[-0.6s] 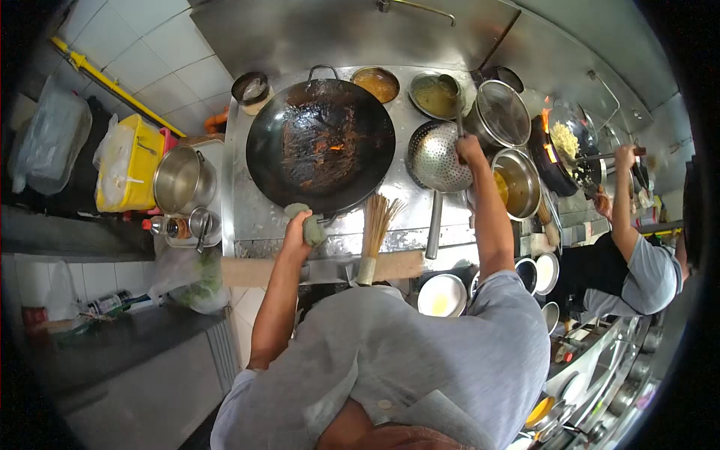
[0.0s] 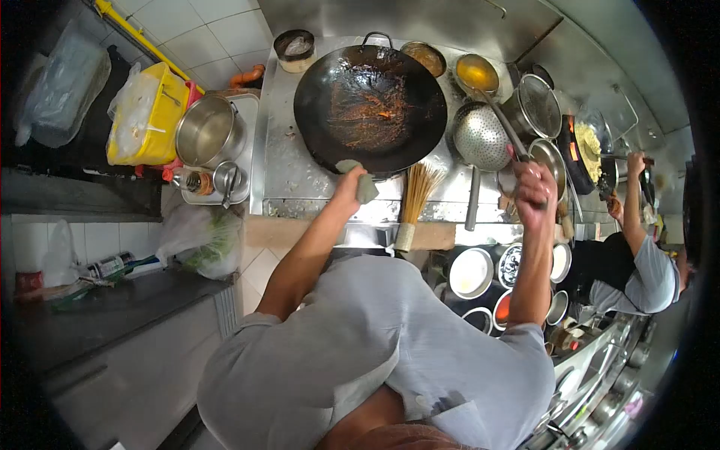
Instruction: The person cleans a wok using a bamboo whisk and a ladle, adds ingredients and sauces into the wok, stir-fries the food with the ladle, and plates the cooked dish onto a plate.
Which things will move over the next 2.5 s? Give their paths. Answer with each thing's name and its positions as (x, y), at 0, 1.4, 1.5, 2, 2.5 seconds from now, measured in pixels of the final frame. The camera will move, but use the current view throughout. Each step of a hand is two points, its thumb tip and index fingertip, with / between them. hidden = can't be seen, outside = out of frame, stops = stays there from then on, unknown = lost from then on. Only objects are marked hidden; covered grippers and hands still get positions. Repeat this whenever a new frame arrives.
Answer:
long-handled metal ladle: (497, 112) (497, 102) (502, 104) (409, 149) (367, 145)
grey-green cloth: (359, 181) (300, 227) (299, 226) (291, 229) (291, 229)
left hand: (364, 170)/(364, 170) (297, 225)/(279, 221) (298, 225)/(280, 222) (334, 202)/(341, 200) (354, 188)/(366, 192)
right hand: (534, 165)/(517, 153) (516, 124)/(508, 118) (524, 134)/(511, 125) (428, 210)/(412, 193) (399, 235)/(420, 217)

